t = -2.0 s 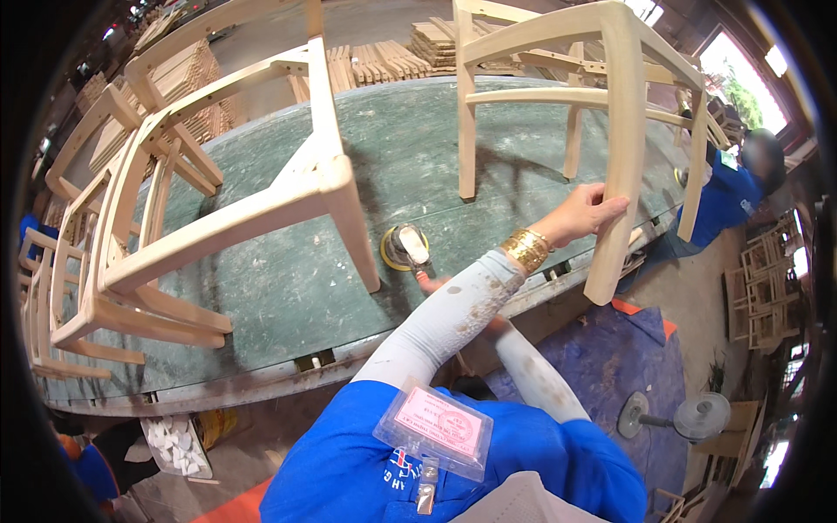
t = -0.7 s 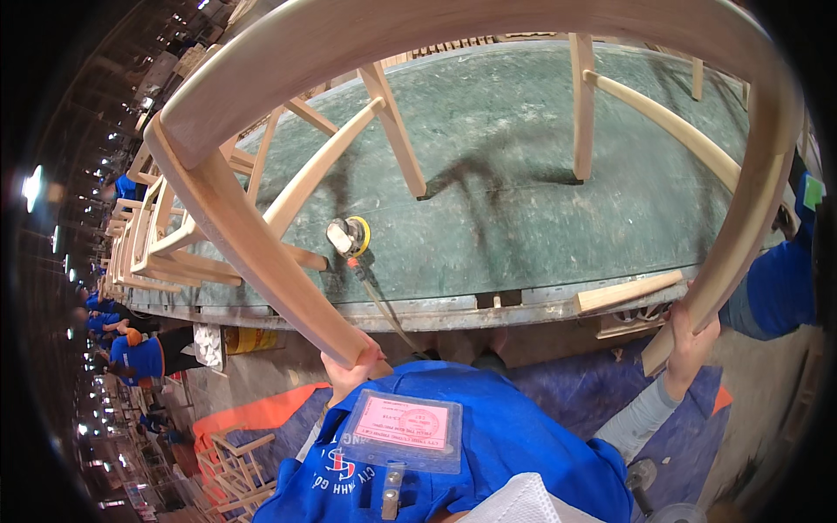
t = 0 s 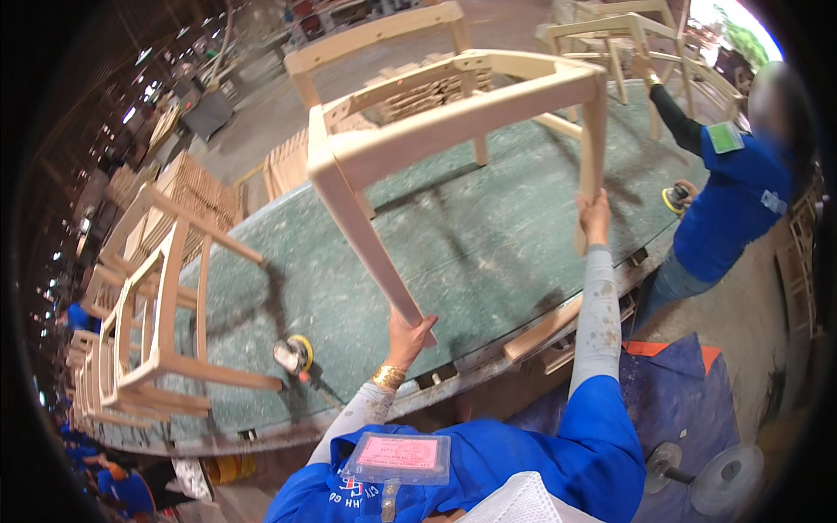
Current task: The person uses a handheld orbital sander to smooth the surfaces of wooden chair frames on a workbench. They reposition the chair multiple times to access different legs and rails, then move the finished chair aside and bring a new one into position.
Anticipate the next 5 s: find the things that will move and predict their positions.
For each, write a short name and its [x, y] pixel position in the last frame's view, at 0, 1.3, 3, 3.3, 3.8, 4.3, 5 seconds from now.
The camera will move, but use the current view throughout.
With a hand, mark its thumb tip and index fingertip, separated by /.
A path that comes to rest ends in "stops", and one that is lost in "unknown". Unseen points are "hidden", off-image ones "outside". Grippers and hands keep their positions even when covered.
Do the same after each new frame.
light wooden chair frame: [190, 301] [190, 301] [166, 313] [170, 305] [173, 288] [171, 283] [195, 223]
orbital sander with yellow pad: [294, 354] [294, 354] [294, 354] [294, 354] [319, 342] [336, 325] [352, 319]
left hand: [431, 315]/[413, 306] [357, 421]/[344, 410] [214, 414]/[208, 402] [173, 408]/[179, 403] [172, 410]/[172, 399] [168, 414]/[178, 403] [121, 335]/[130, 315]
right hand: [574, 191]/[590, 186] [483, 248]/[485, 251] [185, 330]/[186, 328] [256, 335]/[258, 311] [327, 339]/[321, 314] [267, 203]/[275, 217] [356, 292]/[372, 272]

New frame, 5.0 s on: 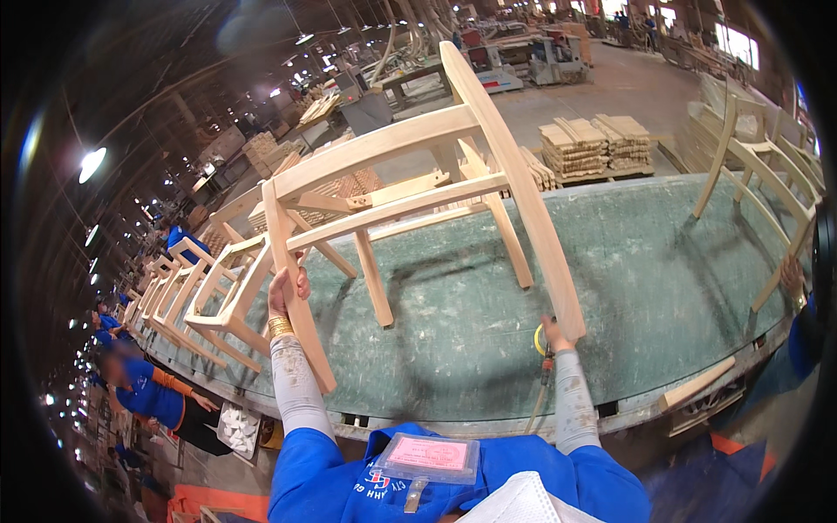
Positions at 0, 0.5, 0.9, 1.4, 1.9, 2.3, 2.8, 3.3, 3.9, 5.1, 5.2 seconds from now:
light wooden chair frame: [412, 196] [418, 219] [422, 217] [411, 221] [373, 236] [364, 251] [353, 259] [353, 255] [352, 248] [360, 260] [354, 261]
orbital sander with yellow pad: [548, 339] [553, 342] [625, 321] [614, 334] [457, 375] [308, 265] [301, 191] [302, 176] [259, 209] [227, 342] [204, 321]
left hand: [284, 266]/[302, 252] [278, 265]/[295, 258] [280, 253]/[298, 244] [285, 258]/[303, 251] [277, 274]/[315, 266] [278, 286]/[317, 275] [285, 289]/[322, 278] [288, 288]/[323, 278] [286, 282]/[319, 273] [303, 282]/[332, 288] [310, 291]/[338, 297]
right hand: [548, 316]/[568, 302] [557, 336]/[566, 315] [625, 326]/[643, 295] [621, 345]/[650, 302] [512, 371]/[521, 322] [420, 223]/[412, 164] [378, 150]/[368, 99] [375, 135]/[363, 87] [329, 174]/[310, 129] [316, 314]/[285, 275] [289, 281]/[252, 249]

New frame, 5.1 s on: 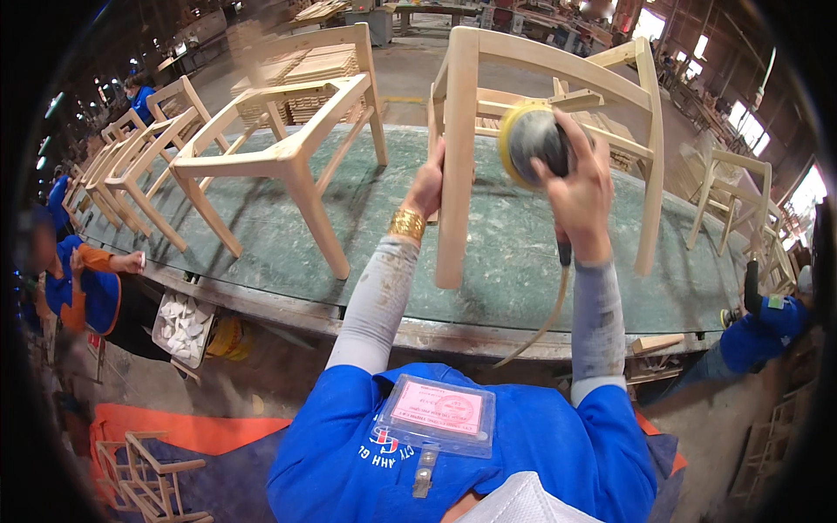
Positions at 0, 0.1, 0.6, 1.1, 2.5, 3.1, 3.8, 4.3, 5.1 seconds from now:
light wooden chair frame: [543, 137] [535, 135] [516, 126] [525, 131] [569, 137] [566, 134] [562, 147] [563, 136] [565, 146]
orbital sander with yellow pad: [536, 145] [497, 104] [440, 30] [578, 63] [534, 300] [532, 297] [542, 298] stops
left hand: [436, 134]/[471, 152] [439, 145]/[473, 163] [447, 152]/[475, 165] [446, 146]/[477, 161] [449, 134]/[474, 146] [463, 135]/[494, 152] [464, 138]/[495, 157] [441, 188]/[431, 182] [472, 195]/[466, 191]
right hand: [538, 164]/[556, 115] [511, 121]/[515, 71] [464, 36]/outside [582, 72]/[604, 35] [528, 302]/[539, 280] [524, 303]/[540, 275] [504, 246]/[509, 234] [503, 287]/[524, 274] [551, 304]/[569, 291]

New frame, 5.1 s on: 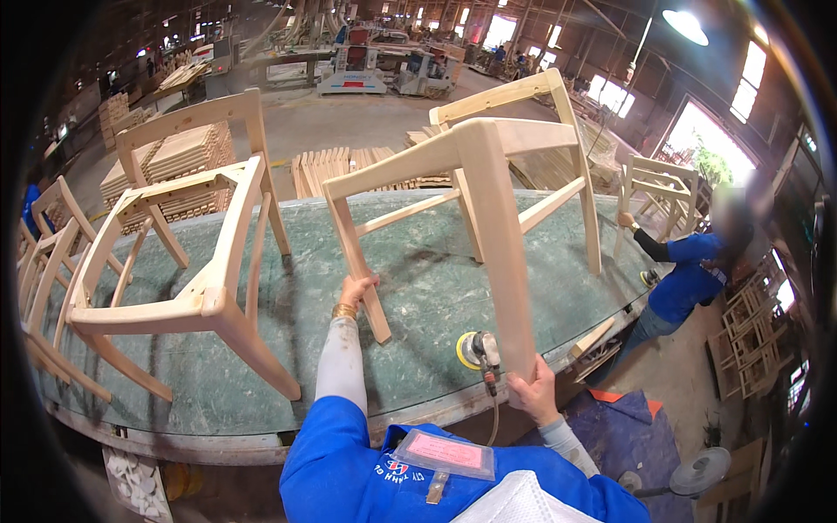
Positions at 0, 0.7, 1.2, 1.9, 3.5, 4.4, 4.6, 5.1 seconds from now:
light wooden chair frame: [471, 203] [516, 183] [529, 189] [532, 193] [534, 195] [540, 195] stops
orbital sander with yellow pad: [479, 350] [479, 350] [479, 347] [659, 240] [653, 196] stops
left hand: [379, 274]/[370, 269] [398, 249]/[380, 243] [455, 224]/[434, 207] [460, 233]/[438, 214] [462, 257]/[444, 234] [470, 257]/[449, 233] stops
right hand: [511, 372]/[521, 351] [602, 281]/[591, 279] [459, 352]/[464, 327] [650, 250]/[670, 228] [652, 201]/[667, 180] [653, 192]/[668, 168] [656, 194]/[668, 169] [653, 203]/[666, 177]

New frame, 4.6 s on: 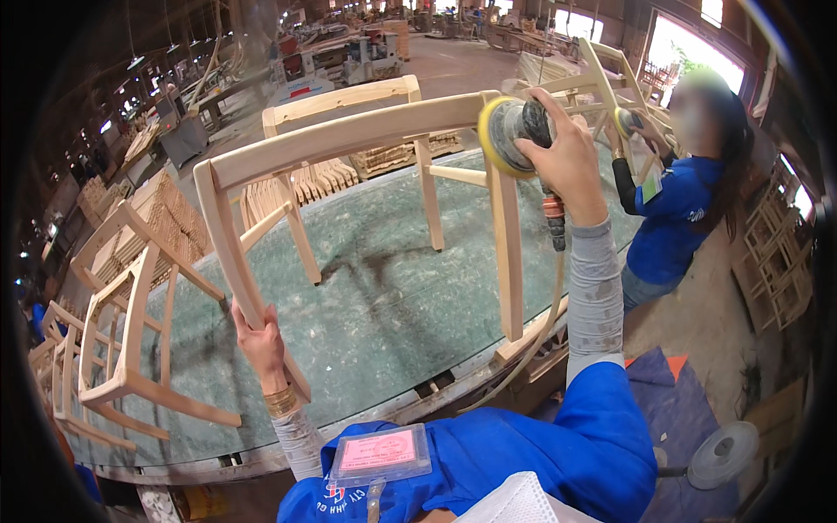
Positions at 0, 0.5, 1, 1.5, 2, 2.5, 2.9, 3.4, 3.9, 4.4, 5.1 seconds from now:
light wooden chair frame: [356, 196] [359, 199] [359, 198] [371, 193] [371, 182] [372, 175] [362, 177] [365, 178] [365, 179] stops
orbital sander with yellow pad: [515, 136] [503, 132] [515, 151] [548, 169] [591, 230] [563, 124] [563, 140] [542, 158] [541, 174] [539, 159] [541, 167]
left hand: [269, 306]/[243, 289] [273, 304]/[244, 288] [269, 306]/[243, 288] [267, 303]/[242, 288] [256, 289]/[236, 274] [256, 271]/[238, 255] [260, 276]/[239, 259] [263, 281]/[241, 260] [264, 283]/[243, 262] stops
right hand: [524, 132]/[534, 82] [517, 149]/[522, 98] [519, 163]/[536, 112] [529, 167]/[549, 126] [542, 232]/[556, 190] [507, 130]/[518, 87] [514, 158]/[524, 110] [513, 174]/[521, 126] [520, 181]/[530, 133] [515, 167]/[519, 118] [527, 172]/[542, 125]

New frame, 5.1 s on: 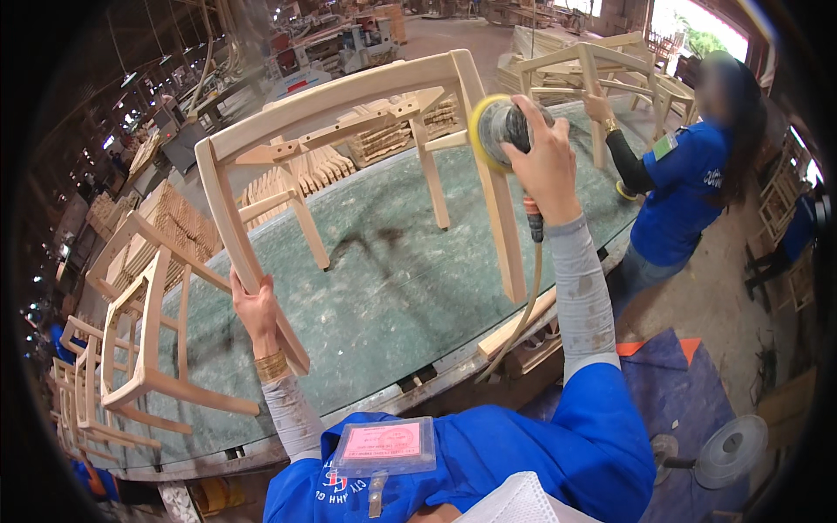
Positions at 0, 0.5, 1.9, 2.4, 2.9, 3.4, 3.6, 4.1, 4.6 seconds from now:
light wooden chair frame: [353, 170] [362, 168] [327, 184] [332, 175] [340, 177] stops
orbital sander with yellow pad: [505, 133] [510, 156] [544, 161] [474, 118] [481, 105] [490, 111] [494, 112] [572, 229] [531, 331]
left hand: [267, 275]/[244, 257] [268, 275]/[244, 255] [230, 298]/[196, 278] [241, 291]/[207, 266] [241, 294]/[205, 267] [245, 292]/[209, 268] [241, 292]/[206, 268] [233, 280]/[203, 255] [232, 271]/[205, 245]
right hand: [510, 143]/[520, 95] [512, 168]/[524, 118] [545, 178]/[565, 127] [484, 125]/[481, 75] [490, 114]/[492, 65] [501, 113]/[511, 67] [497, 106]/[509, 61] [574, 235]/[591, 195] [530, 337]/[545, 304]

